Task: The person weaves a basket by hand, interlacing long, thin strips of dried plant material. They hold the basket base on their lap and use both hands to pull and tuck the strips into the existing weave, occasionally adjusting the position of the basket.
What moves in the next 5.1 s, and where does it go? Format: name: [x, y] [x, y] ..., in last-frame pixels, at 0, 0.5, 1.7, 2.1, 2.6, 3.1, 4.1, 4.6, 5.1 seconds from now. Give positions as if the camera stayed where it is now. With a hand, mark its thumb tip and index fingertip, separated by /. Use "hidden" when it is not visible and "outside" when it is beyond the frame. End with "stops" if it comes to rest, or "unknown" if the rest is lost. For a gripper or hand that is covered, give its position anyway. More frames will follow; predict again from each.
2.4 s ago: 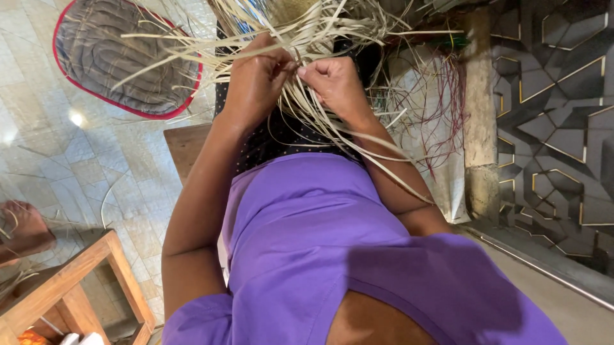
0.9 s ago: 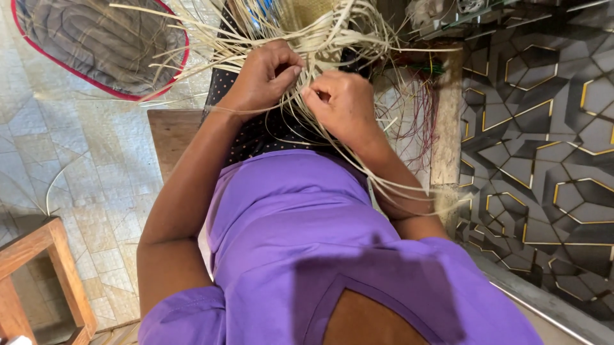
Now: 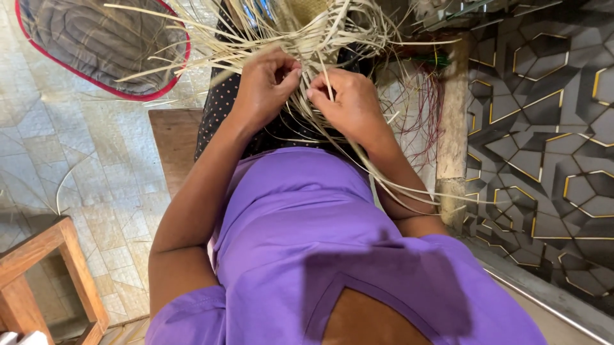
left hand: [298, 73]/[301, 80] [292, 71]/[293, 79] [300, 65]/[299, 74] [302, 69]/[301, 81] [303, 73]/[304, 82] [300, 69]/[299, 76] [306, 70]/[302, 80] [308, 67]/[304, 80] [307, 63]/[302, 79]
right hand: [312, 88]/[314, 95] [299, 50]/[292, 53] [307, 90]/[310, 93] [324, 87]/[326, 92] [312, 54]/[312, 68] [316, 68]/[322, 59] [386, 104]/[340, 105] [311, 141]/[305, 133] [328, 117]/[326, 114]

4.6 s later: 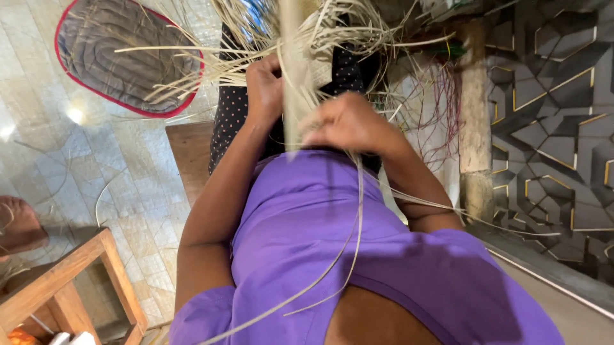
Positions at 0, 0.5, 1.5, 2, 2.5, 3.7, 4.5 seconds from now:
left hand: [304, 67]/[301, 80] [301, 64]/[298, 79] [307, 64]/[297, 70] [310, 61]/[308, 60] [315, 65]/[312, 73] [279, 134]/[279, 141] [294, 71]/[296, 74]
right hand: [308, 139]/[302, 131] [321, 113]/[320, 111] [311, 66]/[306, 59] [313, 57]/[319, 65] [202, 196]/[204, 198] [337, 86]/[335, 87] [301, 80]/[296, 89]

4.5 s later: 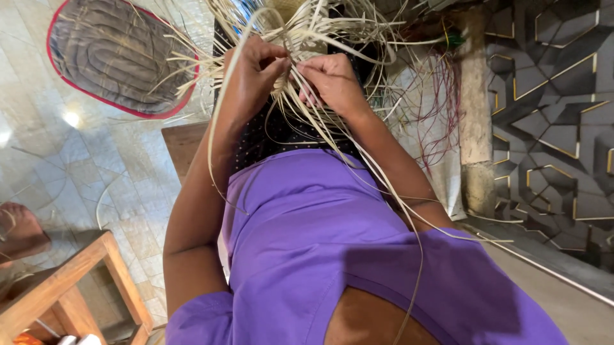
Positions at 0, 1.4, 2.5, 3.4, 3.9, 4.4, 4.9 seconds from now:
left hand: [289, 59]/[290, 62] [292, 70]/[290, 80] [281, 66]/[287, 68] [289, 68]/[293, 77] [294, 69]/[296, 76] [291, 59]/[295, 64] [290, 61]/[296, 57]
right hand: [295, 68]/[291, 78] [293, 83]/[299, 91] [277, 32]/[273, 29] [301, 85]/[311, 94] [313, 78]/[312, 89] [305, 31]/[307, 38] [308, 55]/[298, 41]

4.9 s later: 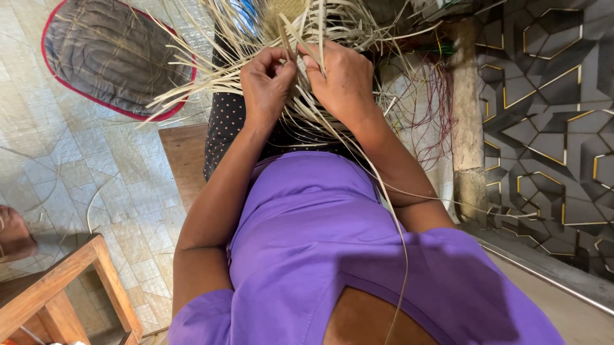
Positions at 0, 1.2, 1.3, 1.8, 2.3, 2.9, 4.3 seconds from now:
left hand: [290, 64]/[296, 60] [291, 62]/[295, 71] [291, 64]/[295, 77] [300, 59]/[298, 76] [307, 63]/[302, 80] [302, 59]/[297, 68] [299, 64]/[301, 66]
right hand: [308, 59]/[298, 45] [302, 60]/[310, 57] [303, 76]/[313, 73] [551, 20]/[490, 103] [342, 102]/[300, 126] [314, 64]/[304, 53] [159, 168]/[165, 170]

